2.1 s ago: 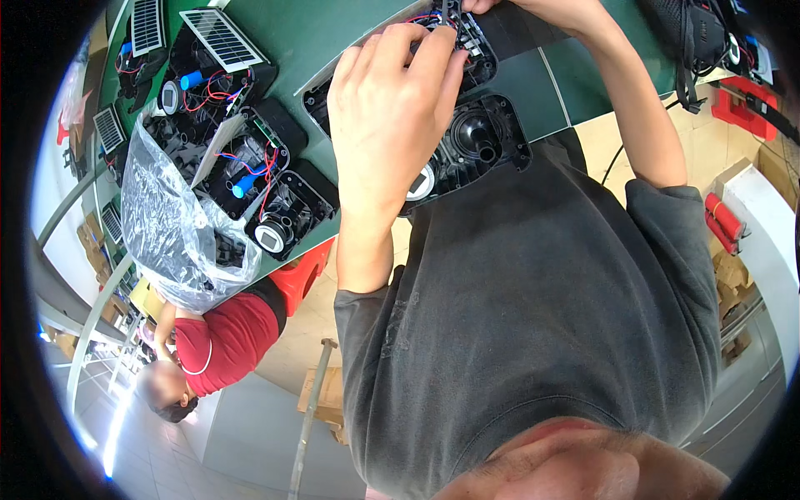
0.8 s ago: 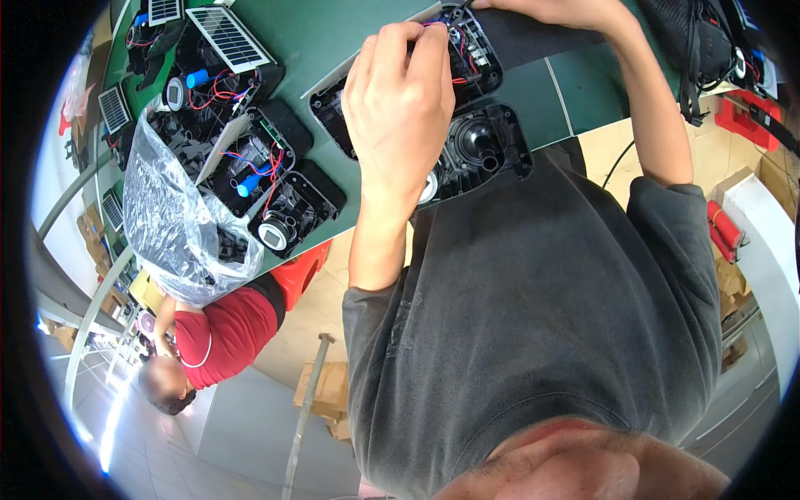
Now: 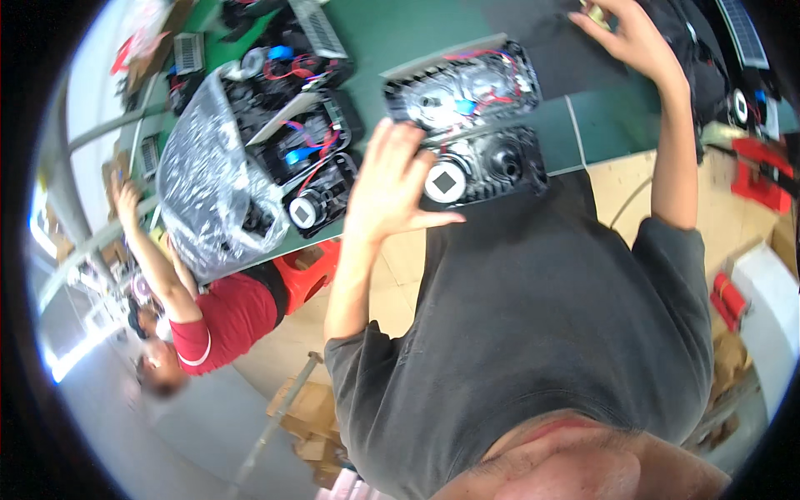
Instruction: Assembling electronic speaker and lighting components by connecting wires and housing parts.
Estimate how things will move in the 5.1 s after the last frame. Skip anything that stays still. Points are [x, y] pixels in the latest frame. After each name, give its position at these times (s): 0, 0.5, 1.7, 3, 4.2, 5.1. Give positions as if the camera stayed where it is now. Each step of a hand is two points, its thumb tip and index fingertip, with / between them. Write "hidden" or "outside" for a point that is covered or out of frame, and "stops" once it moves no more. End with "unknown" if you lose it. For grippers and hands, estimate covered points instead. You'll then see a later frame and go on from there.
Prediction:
open black solar speaker housing: [465, 125] [457, 136] outside hidden outside outside
left hand: [460, 216]/[430, 153] [463, 222]/[442, 193] outside outside outside outside
right hand: [582, 23]/outside [567, 82]/[558, 40] [616, 2]/outside unknown

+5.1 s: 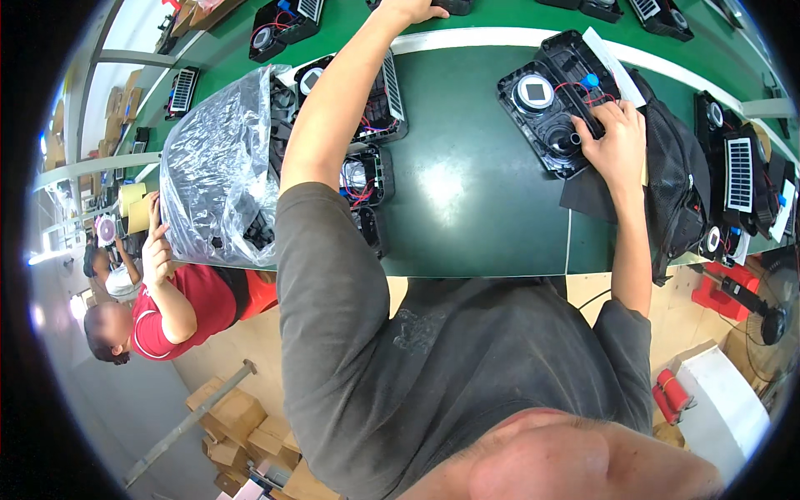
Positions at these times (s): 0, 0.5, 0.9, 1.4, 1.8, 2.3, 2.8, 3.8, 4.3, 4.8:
open black solar speaker housing: [431, 5] [275, 70] [178, 152] [195, 165] [199, 180] [218, 206] [218, 206] hidden hidden hidden
open black solar speaker housing: [565, 102] [567, 100] [568, 98] [569, 97] [520, 182] [501, 212] [495, 231] [495, 225] [495, 224] [486, 233]
left hand: [443, 14]/outside [342, 14]/outside [202, 156]/[177, 158] [227, 176]/[203, 170] [226, 176]/[205, 167] [494, 270]/[494, 207] [506, 226]/[520, 197] [502, 217]/[502, 188] [506, 223]/[507, 207] [525, 230]/[519, 183]
right hand: [579, 120]/[594, 115] [575, 113]/[600, 103] [574, 114]/[598, 102] [579, 111]/[596, 98] [543, 196]/[547, 180] [555, 218]/[555, 206] [523, 215]/[525, 202] [529, 219]/[533, 210] [539, 190]/[546, 184] [535, 184]/[539, 185]

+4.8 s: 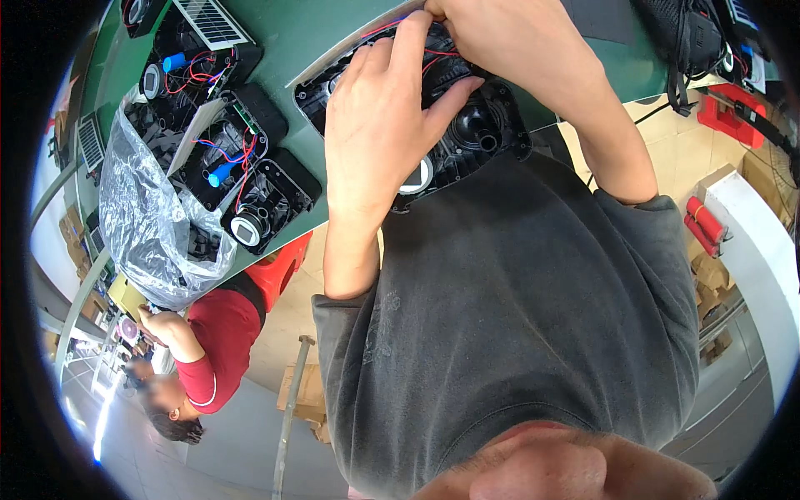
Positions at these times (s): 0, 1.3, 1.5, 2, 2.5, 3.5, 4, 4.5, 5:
open black solar speaker housing: [415, 112] [416, 115] [414, 117] [410, 117] [410, 117] [406, 127] [411, 126] [427, 124] [418, 115]
left hand: [472, 85]/[429, 24] [472, 101]/[409, 41] [462, 92]/[410, 37] [435, 97]/[417, 61] [442, 91]/[440, 80] [421, 101]/[426, 81] [431, 97]/[430, 82] [497, 196]/[452, 72] [478, 175]/[447, 78]
right hand: [454, 15]/[462, 15] outside outside outside outside [459, 78]/[438, 60] [452, 86]/[440, 75] [478, 66]/[470, 52] [484, 81]/[477, 69]

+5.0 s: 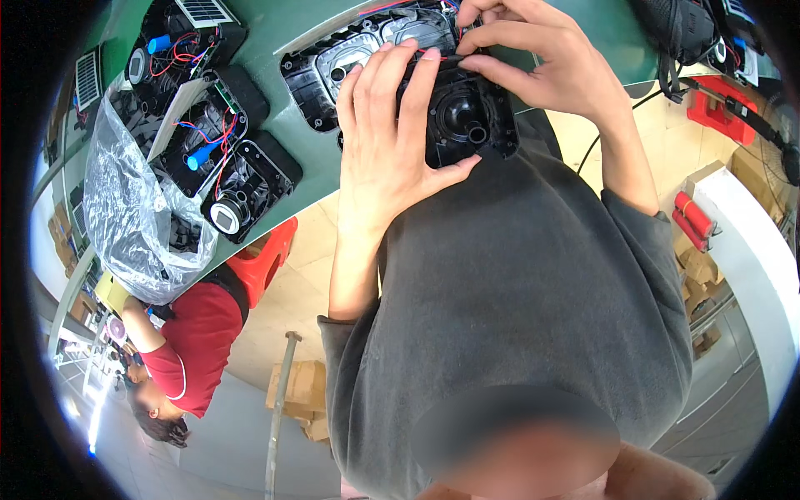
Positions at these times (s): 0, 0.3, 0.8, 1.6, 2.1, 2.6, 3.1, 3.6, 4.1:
black foam strip: hidden hidden hidden hidden hidden [491, 76] outside stops
left hand: [465, 156]/[433, 51] [463, 157]/[449, 57] [462, 153]/[438, 58] [385, 131]/[312, 90] [172, 193]/[169, 200] [434, 91]/[438, 77] [443, 37]/[450, 11] [424, 35]/[440, 6] [429, 32]/[438, 5]
right hand: [472, 54]/[465, 41] [470, 57]/[464, 45] [481, 57]/[481, 52] [499, 69]/[488, 50] [550, 25]/outside [501, 62]/[472, 34] outside outside outside

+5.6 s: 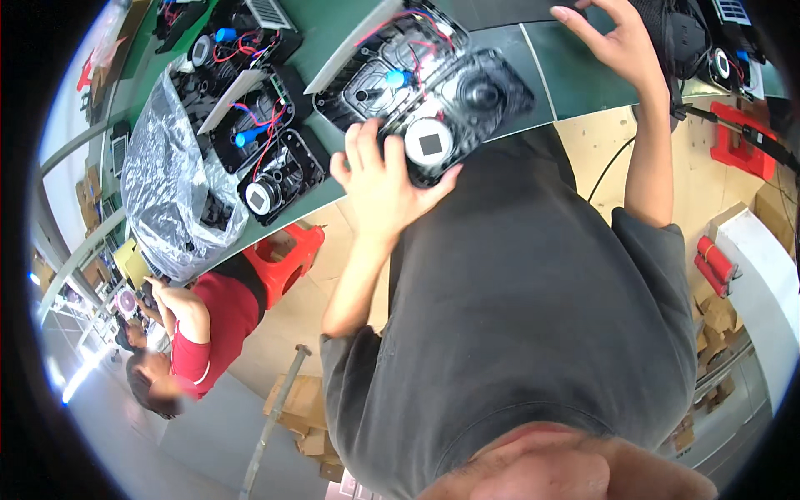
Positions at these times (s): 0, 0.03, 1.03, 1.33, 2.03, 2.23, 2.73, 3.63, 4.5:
open black solar speaker housing: [422, 87] [421, 85] outside outside hidden hidden hidden hidden hidden
open black solar speaker housing: hidden hidden hidden hidden hidden outside [427, 81] [403, 77] [405, 83]
left hand: [457, 168]/[399, 142] [462, 171]/[402, 141] outside outside outside [464, 15]/outside [436, 161]/[404, 80] [458, 164]/[387, 82] [439, 69]/[431, 55]

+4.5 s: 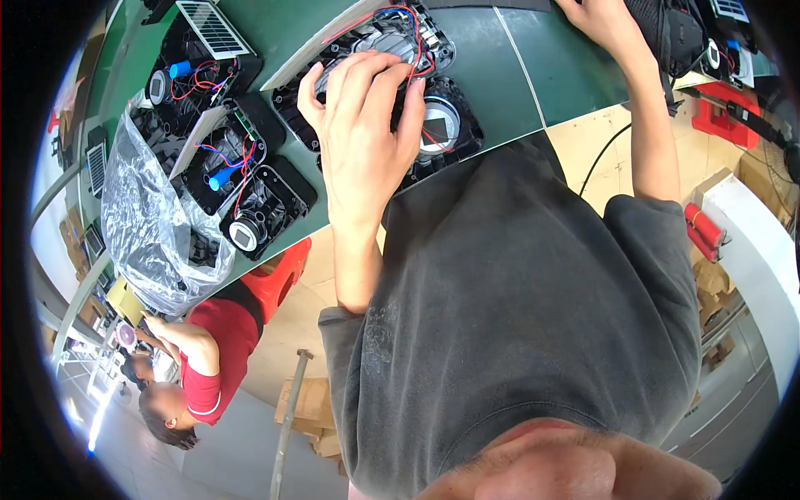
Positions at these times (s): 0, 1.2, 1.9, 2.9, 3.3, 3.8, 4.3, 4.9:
left hand: [418, 86]/[408, 72] [412, 91]/[412, 76] [420, 75]/[413, 57] [417, 68]/[418, 59] [414, 87]/[402, 71] [187, 180]/[181, 179] [191, 177]/[180, 174] [203, 186]/[196, 178]
right hand: outside [445, 65]/[435, 48] [437, 49]/[432, 32] [429, 45]/[425, 37] [451, 52]/[433, 31] [481, 5]/outside [491, 9]/[482, 2] [505, 11]/[499, 5]

